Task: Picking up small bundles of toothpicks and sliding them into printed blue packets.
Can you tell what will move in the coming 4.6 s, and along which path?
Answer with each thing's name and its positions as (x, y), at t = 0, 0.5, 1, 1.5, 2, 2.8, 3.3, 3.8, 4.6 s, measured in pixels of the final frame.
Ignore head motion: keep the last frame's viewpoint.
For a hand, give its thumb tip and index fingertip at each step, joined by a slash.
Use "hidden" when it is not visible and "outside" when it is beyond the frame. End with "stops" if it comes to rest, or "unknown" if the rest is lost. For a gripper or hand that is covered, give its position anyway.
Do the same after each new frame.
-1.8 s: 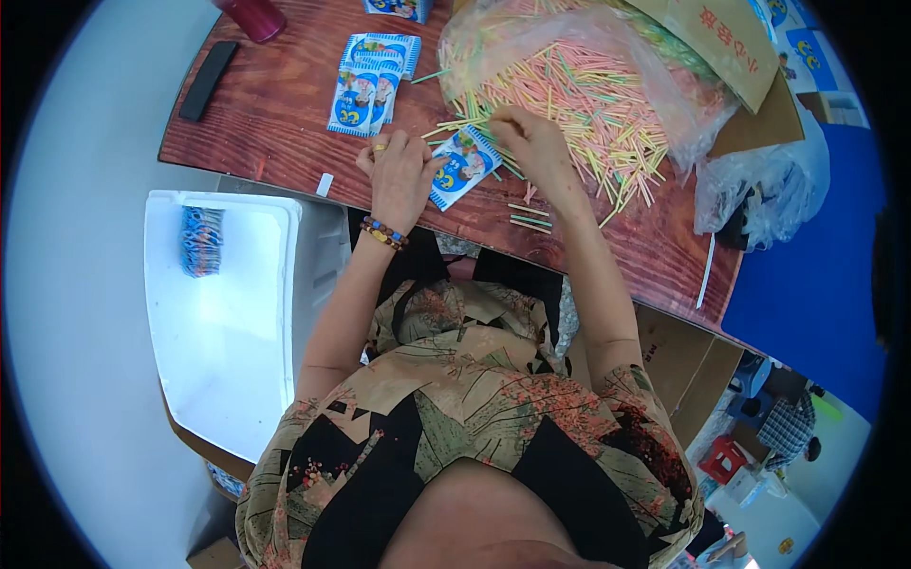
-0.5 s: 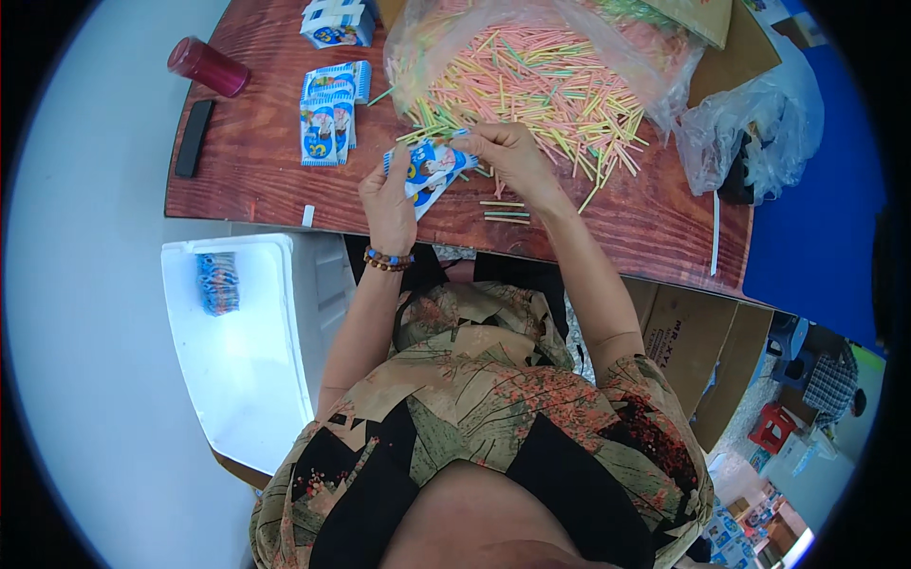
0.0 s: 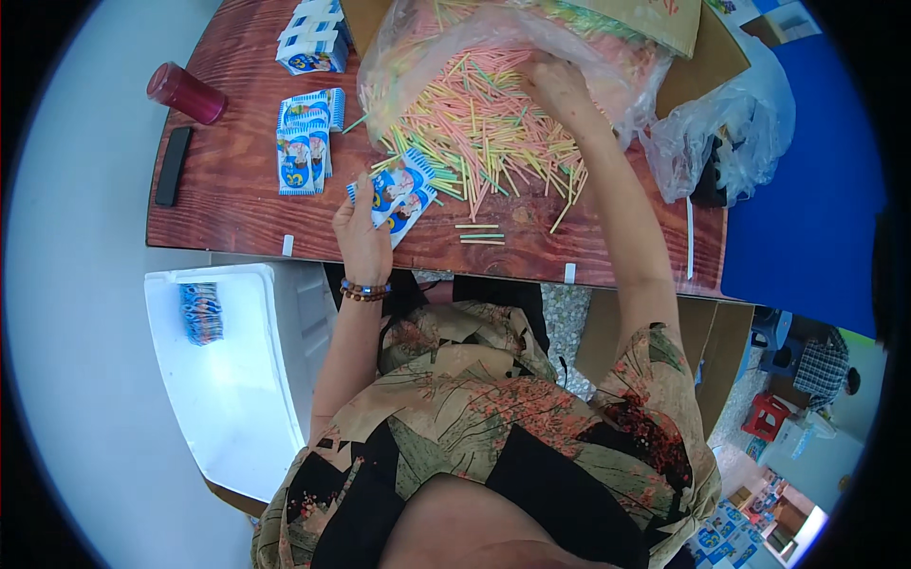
blue printed packet: (391, 186) (391, 187) (398, 187) (401, 187) (396, 186) (410, 176) (421, 174) (420, 175) (402, 133)
bundle of yellow-green toothpicks: hidden hidden (498, 47) (513, 55) (489, 62) (530, 80) (497, 119) (486, 134) hidden
left hand: (364, 183)/(376, 177) (362, 185)/(376, 179) (368, 184)/(382, 179) (374, 185)/(386, 180) (369, 184)/(382, 181) (378, 176)/(393, 173) (392, 172)/(415, 169) (389, 167)/(413, 157) (381, 139)/(406, 117)
right hand: (525, 81)/(522, 68) (514, 80)/(508, 65) (507, 66)/(505, 57) (502, 67)/(501, 65) (484, 78)/(485, 69) (511, 74)/(506, 74) (497, 106)/(478, 102) (475, 125)/(463, 119) (428, 103)/(420, 68)

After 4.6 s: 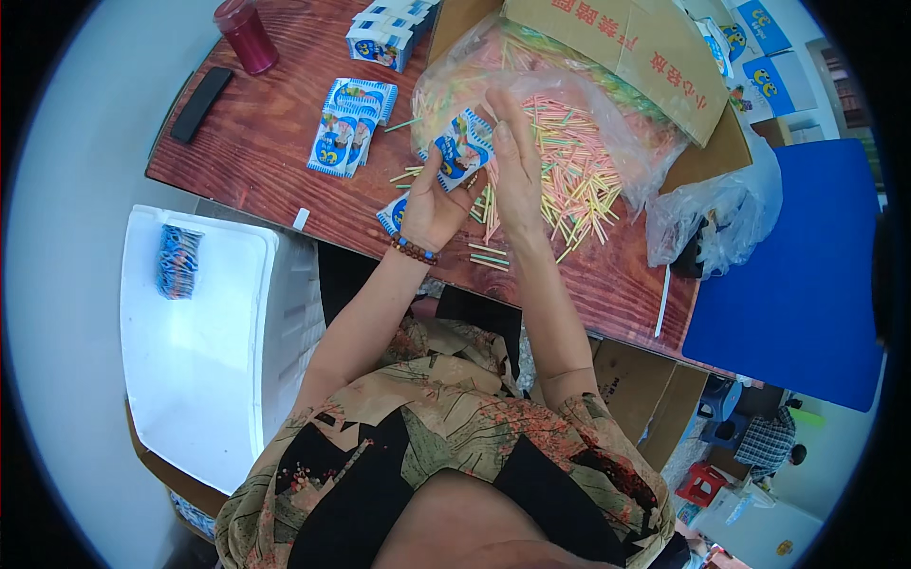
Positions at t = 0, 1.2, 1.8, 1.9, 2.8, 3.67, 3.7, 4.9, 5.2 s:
blue printed packet: (461, 147) (334, 159) stops
blue printed packet: (394, 215) (394, 215) (428, 197) (436, 207) (458, 215) (454, 205) (453, 205) (466, 189) (469, 180)
bundle of mixed pastel toothpicks: hidden hidden hidden hidden hidden hidden hidden (551, 131) (555, 153)
left hand: (431, 146)/(456, 134) (366, 196)/(348, 179) (398, 210)/(392, 203) (402, 207)/(399, 196) (416, 198)/(423, 198) (409, 192)/(418, 193) (408, 193)/(418, 193) (420, 180)/(434, 183) (424, 177)/(441, 180)
right hand: (497, 128)/(494, 96) (403, 129)/(409, 119) (451, 186)/(454, 174) (447, 185)/(448, 176) (465, 211)/(456, 211) (555, 142)/(550, 122) (555, 142)/(551, 122) (538, 131)/(535, 124) (555, 144)/(546, 139)

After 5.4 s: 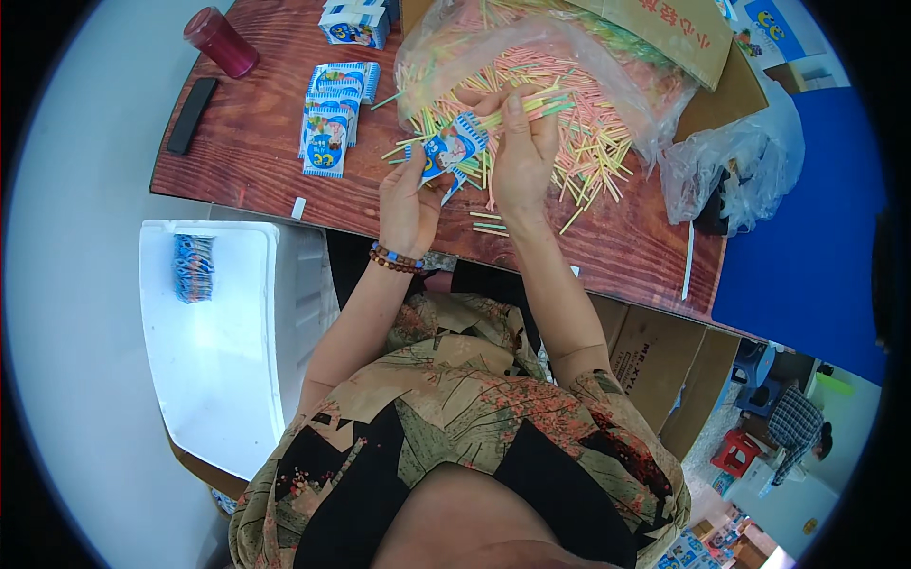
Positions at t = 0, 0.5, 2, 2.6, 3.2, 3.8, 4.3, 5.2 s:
blue printed packet: (451, 147) (433, 139) (362, 131) (330, 145) (322, 151) stops
blue printed packet: (453, 185) (453, 185) (453, 185) (453, 185) (453, 185) (421, 181) (406, 166) (424, 185)
bundle of mixed pastel toothpicks: (524, 110) (482, 118) hidden hidden hidden hidden hidden hidden
left hand: (413, 149)/(433, 149) (405, 140)/(425, 127) (356, 137)/(360, 121) (331, 150)/(332, 135) (336, 182)/(318, 165) (399, 192)/(383, 192) (383, 180)/(378, 170) (413, 197)/(418, 185)
right hand: (520, 99)/(506, 95) (479, 104)/(459, 79) (380, 90)/(376, 77) (358, 122)/(359, 116) (335, 117)/(337, 106) (448, 156)/(450, 144) (441, 147)/(443, 137) (459, 200)/(452, 191)

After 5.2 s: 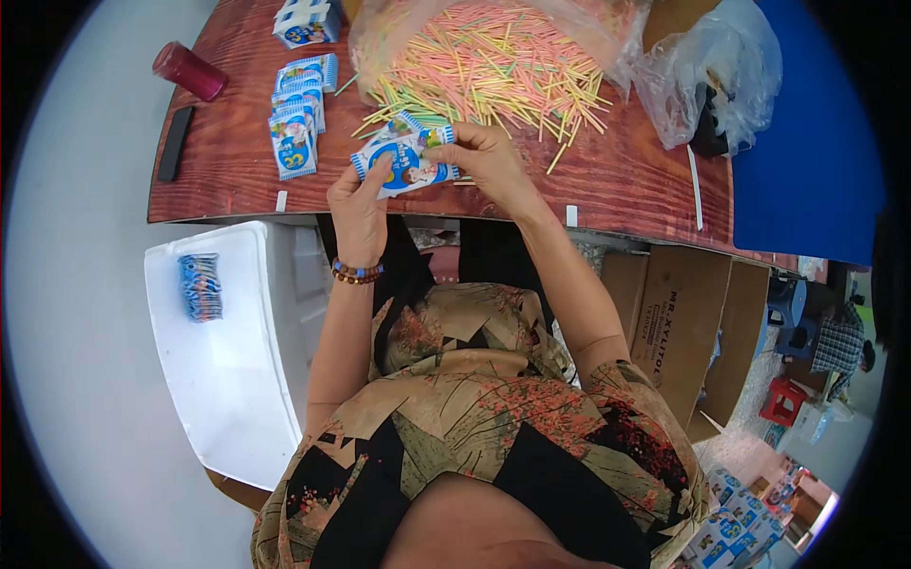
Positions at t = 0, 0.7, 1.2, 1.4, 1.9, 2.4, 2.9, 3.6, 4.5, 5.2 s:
blue printed packet: (407, 162) (438, 158) (428, 160) (433, 153) (437, 131) (436, 113) (425, 134) (426, 134) (418, 144) (425, 115)
left hand: (383, 161)/(386, 149) (393, 158)/(407, 155) (404, 166)/(406, 161) (396, 161)/(402, 156) (397, 148)/(411, 144) (397, 141)/(412, 136) (391, 149)/(406, 146) (388, 155)/(404, 150) (385, 159)/(403, 155) (395, 139)/(412, 138)
right hand: (430, 155)/(422, 148) (457, 155)/(446, 151) (457, 160)/(460, 166) (457, 149)/(461, 161) (558, 30)/(557, 19) (476, 116)/(473, 107) (453, 167)/(448, 167) (554, 20)/(547, 9) (515, 37)/(515, 30) (513, 25)/(502, 30)

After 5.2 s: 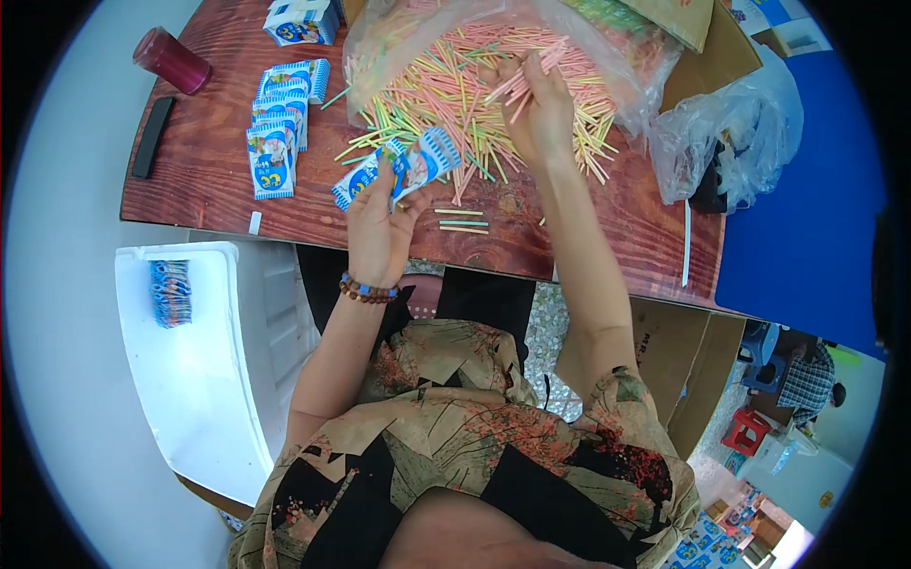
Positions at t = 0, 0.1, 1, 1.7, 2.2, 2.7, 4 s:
blue printed packet: (420, 162) (422, 151) (440, 134) (469, 94) (451, 81) (444, 88) (264, 168)
bundle of pink toothpicks: (528, 73) (525, 80) (516, 88) (506, 67) hidden hidden hidden
left hand: (382, 170)/(401, 170) (386, 158)/(404, 162) (400, 135)/(420, 136) (427, 99)/(447, 96) (421, 94)/(438, 86) (412, 111)/(420, 86) (363, 191)/(341, 185)
right hand: (532, 55)/(519, 60) (535, 58)/(517, 63) (520, 72)/(491, 74) (525, 60)/(483, 51) (518, 71)/(492, 74) (462, 62)/(466, 79) (460, 109)/(462, 100)

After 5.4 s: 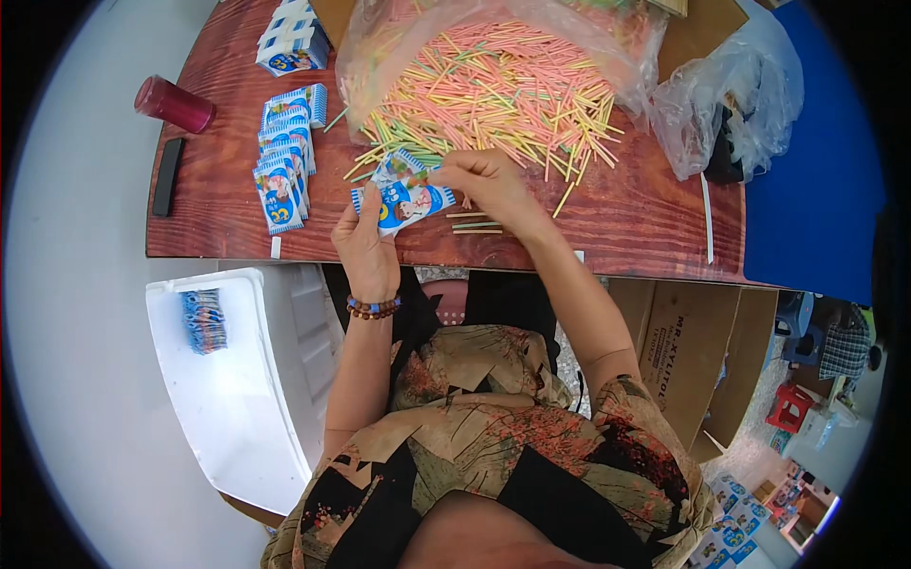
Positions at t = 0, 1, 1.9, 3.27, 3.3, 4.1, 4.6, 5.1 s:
blue printed packet: (404, 202) (412, 198) (416, 191) (410, 185) (411, 183) (486, 89) (423, 86) (436, 131)
bundle of yellow and pink toothpicks: hidden hidden (491, 62) (502, 31) (507, 30) (492, 157) (475, 123) (515, 83)
left hand: (369, 191)/(380, 184) (367, 195)/(382, 187) (373, 187)/(390, 179) (370, 181)/(389, 171) (371, 180)/(389, 170) (449, 76)/(462, 84) (389, 101)/(418, 90) (390, 135)/(411, 125)
right hand: (437, 174)/(442, 186) (503, 97)/(498, 83) (502, 75)/(503, 69) (490, 49)/(489, 45) (492, 45)/(488, 44) (456, 128)/(453, 142) (456, 122)/(444, 126) (513, 66)/(480, 57)

